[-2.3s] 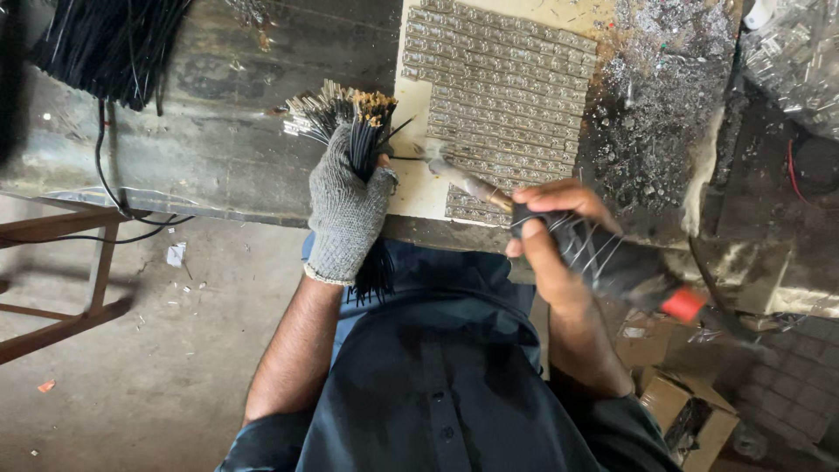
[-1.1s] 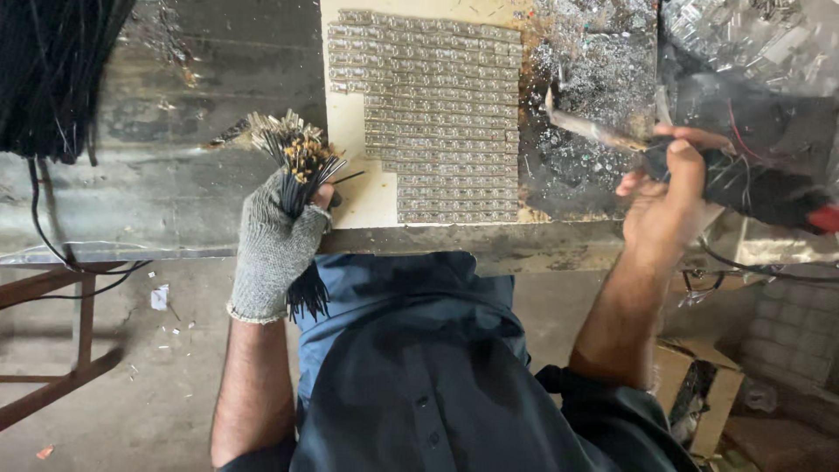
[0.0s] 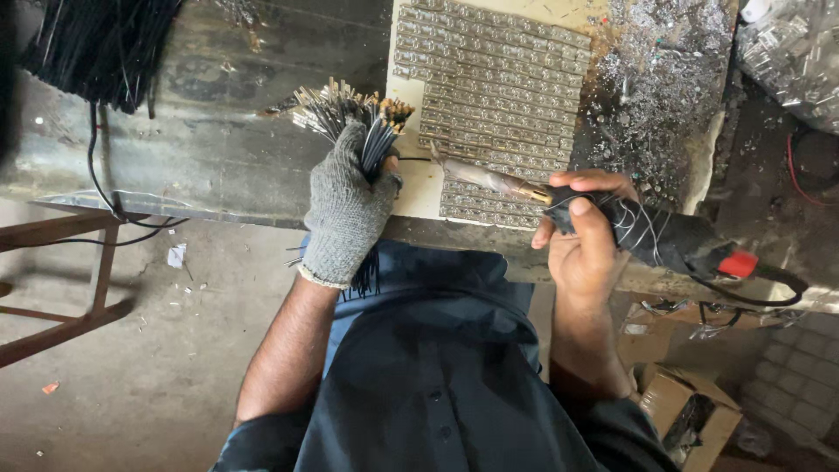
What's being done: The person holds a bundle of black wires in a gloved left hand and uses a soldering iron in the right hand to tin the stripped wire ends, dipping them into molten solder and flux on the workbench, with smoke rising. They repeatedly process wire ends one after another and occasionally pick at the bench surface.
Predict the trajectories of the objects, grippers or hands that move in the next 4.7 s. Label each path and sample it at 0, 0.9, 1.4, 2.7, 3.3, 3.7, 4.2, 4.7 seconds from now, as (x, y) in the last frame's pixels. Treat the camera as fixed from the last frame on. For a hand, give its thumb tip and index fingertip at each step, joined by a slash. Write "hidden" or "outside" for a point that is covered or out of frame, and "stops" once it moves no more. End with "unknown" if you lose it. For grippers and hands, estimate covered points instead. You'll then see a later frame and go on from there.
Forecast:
bundle of black wires: (364, 168) (362, 169) (303, 166) (355, 158) (350, 155) (278, 152) (339, 175) (364, 156)
soldering iron: (610, 219) (638, 227) (768, 206) (597, 186) (616, 208) (757, 224) (759, 188) (657, 201)
left hand: (391, 163)/(380, 142) (387, 167)/(373, 131) (336, 148)/(322, 128) (382, 142)/(366, 108) (376, 146)/(367, 112) (302, 126)/(290, 100) (371, 147)/(374, 128) (394, 146)/(388, 124)
right hand: (582, 204)/(585, 184) (621, 208)/(623, 189) (763, 182)/(775, 170) (563, 171)/(567, 153) (586, 182)/(590, 164) (771, 204)/(772, 190) (736, 162)/(744, 149) (639, 186)/(639, 170)

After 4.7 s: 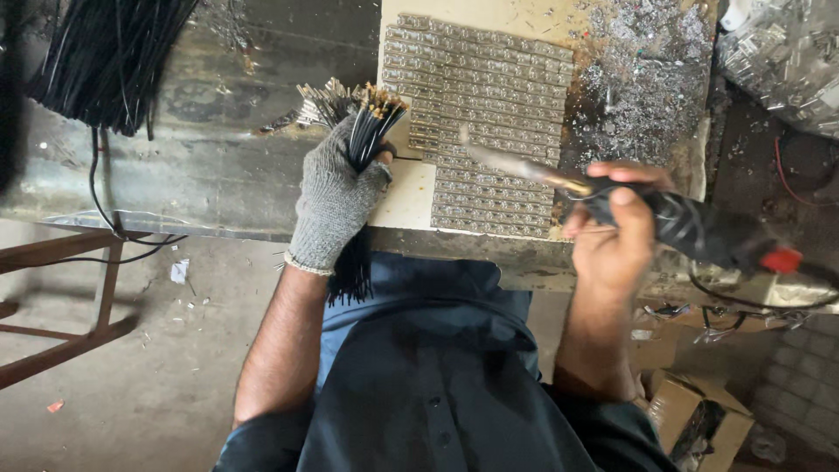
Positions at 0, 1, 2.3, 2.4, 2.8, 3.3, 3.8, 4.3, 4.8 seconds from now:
bundle of black wires: (357, 170) (358, 170) (310, 185) (311, 187) (303, 175) (344, 168) (347, 161) stops
soldering iron: (642, 211) (613, 222) (752, 196) (745, 195) (742, 208) (635, 207) (614, 200) (582, 181) (543, 216)
left hand: (386, 160)/(379, 139) (385, 159)/(369, 120) (336, 153)/(337, 157) (337, 152)/(339, 158) (328, 155)/(332, 131) (372, 149)/(366, 122) (372, 143)/(371, 122) (376, 147)/(365, 115) (376, 150)/(364, 116)
right hand: (624, 197)/(624, 180) (591, 202)/(591, 182) (739, 177)/(749, 165) (730, 175)/(740, 164) (734, 185)/(749, 169) (614, 190)/(617, 173) (590, 182)/(595, 163) (555, 165)/(555, 151) (491, 198)/(499, 183)

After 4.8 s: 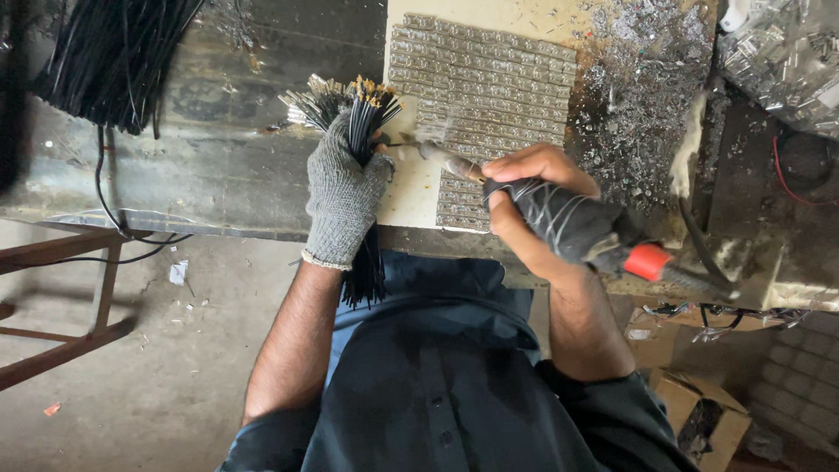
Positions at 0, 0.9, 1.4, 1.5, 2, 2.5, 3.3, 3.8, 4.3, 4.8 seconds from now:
bundle of black wires: (357, 164) (330, 167) (346, 175) (355, 173) (367, 160) (374, 160) (374, 162) (315, 166) (341, 180) (352, 149)
soldering iron: (551, 212) (756, 213) (745, 199) (748, 205) (635, 200) (601, 193) (546, 253) (757, 236) (745, 193) (688, 197)
left hand: (382, 149)/(370, 115) (356, 156)/(358, 127) (372, 154)/(374, 141) (377, 157)/(378, 139) (396, 143)/(379, 114) (401, 146)/(375, 103) (401, 148)/(382, 114) (342, 154)/(331, 123) (374, 165)/(380, 155) (379, 130)/(378, 111)
right hand: (497, 196)/(506, 180) (748, 188)/(755, 179) (725, 173)/(736, 163) (736, 182)/(748, 167) (609, 185)/(612, 169) (559, 178)/(567, 159) (510, 234)/(528, 216) (763, 223)/(766, 209) (729, 168)/(732, 161) (672, 173)/(676, 157)

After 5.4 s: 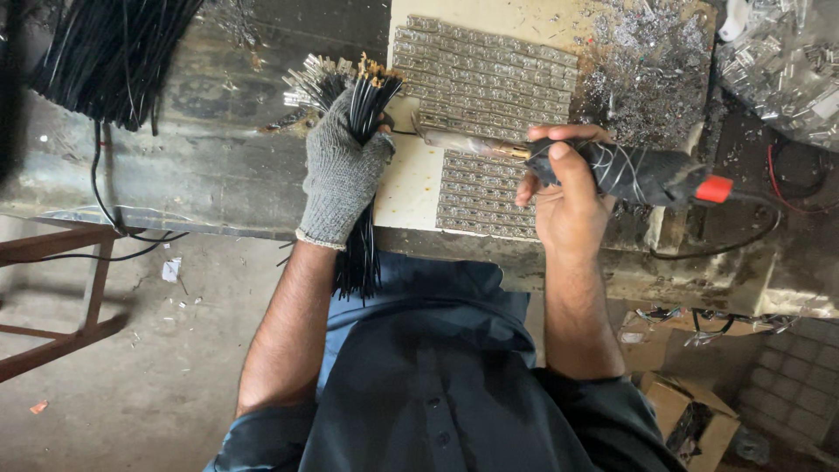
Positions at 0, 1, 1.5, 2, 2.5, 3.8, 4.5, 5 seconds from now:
bundle of black wires: (357, 151) (343, 151) (300, 173) (286, 243) (304, 299) (349, 141) stops
soldering iron: (590, 165) (689, 230) (741, 270) (743, 269) (735, 229) (599, 167) (565, 171) (648, 189)
left hand: (385, 133)/(383, 111) (368, 136)/(369, 108) (322, 130)/(318, 114) (250, 221)/(261, 208) (273, 280)/(286, 280) (379, 114)/(368, 88) (384, 120)/(371, 83) (378, 121)/(369, 93)
right hand: (560, 151)/(562, 135) (694, 214)/(696, 190) (749, 253)/(743, 238) (748, 255)/(740, 243) (728, 208)/(733, 195) (577, 148)/(575, 132) (518, 152)/(527, 139) (631, 160)/(637, 140)

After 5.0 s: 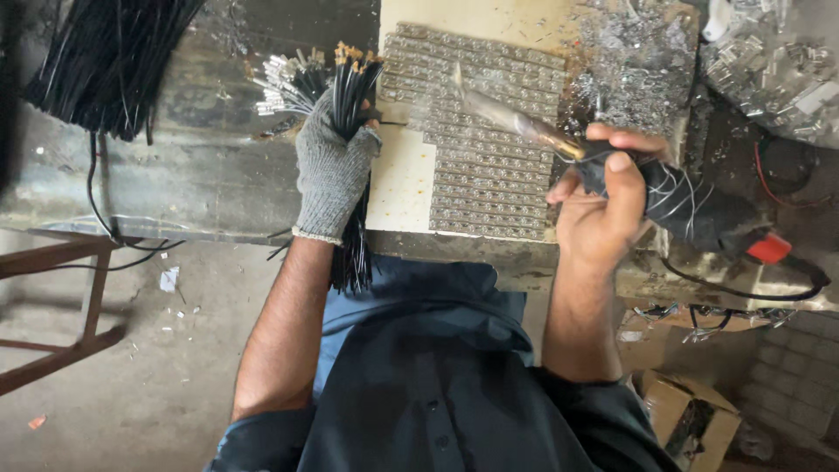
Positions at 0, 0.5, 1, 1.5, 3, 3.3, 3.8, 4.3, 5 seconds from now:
bundle of black wires: (343, 144) (278, 161) (341, 184) (338, 168) (358, 155) (356, 155) (309, 159) (348, 184) (343, 190)
soldering iron: (636, 187) (759, 248) (729, 200) (737, 213) (602, 178) (656, 200) (772, 246) (745, 223) (738, 226)
left hand: (371, 127)/(362, 99) (308, 147)/(304, 117) (378, 167)/(379, 155) (366, 146)/(367, 134) (387, 144)/(380, 120) (385, 145)/(379, 123) (345, 153)/(329, 118) (385, 170)/(386, 157) (369, 182)/(379, 157)
right hand: (618, 159)/(623, 140) (761, 230)/(759, 215) (708, 177)/(713, 167) (723, 184)/(729, 170) (572, 159)/(577, 143) (647, 180)/(646, 167) (774, 226)/(775, 211) (736, 198)/(739, 186) (735, 201)/(736, 190)

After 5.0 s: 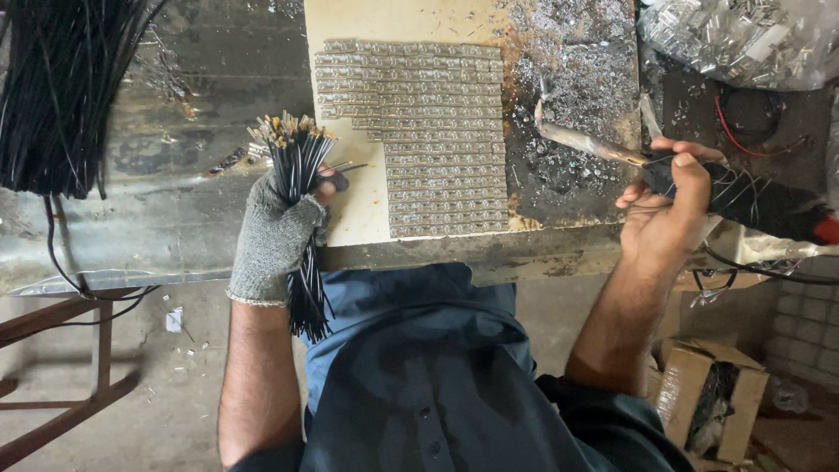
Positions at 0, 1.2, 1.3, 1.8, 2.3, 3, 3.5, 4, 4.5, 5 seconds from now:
bundle of black wires: (296, 210) (302, 211) (302, 211) (304, 210) (304, 211) (304, 162) (306, 164) (311, 166) (308, 165) (244, 184)
soldering iron: (697, 185) (681, 163) (678, 162) (659, 157) (678, 162) (610, 171) (538, 143) (497, 203) (591, 181) (725, 202)
left hand: (322, 198)/(328, 172) (337, 193)/(329, 176) (337, 193)/(329, 176) (339, 192)/(332, 175) (338, 194)/(332, 175) (329, 140)/(320, 117) (331, 141)/(315, 122) (334, 143)/(306, 104) (331, 143)/(313, 116) (279, 169)/(263, 137)
right hand: (689, 161)/(690, 149) (659, 140)/(663, 130) (654, 138)/(659, 127) (630, 137)/(642, 126) (651, 142)/(659, 131) (590, 150)/(591, 136) (512, 130)/(512, 117) (453, 188)/(458, 172) (571, 162)/(578, 140) (720, 181)/(719, 167)

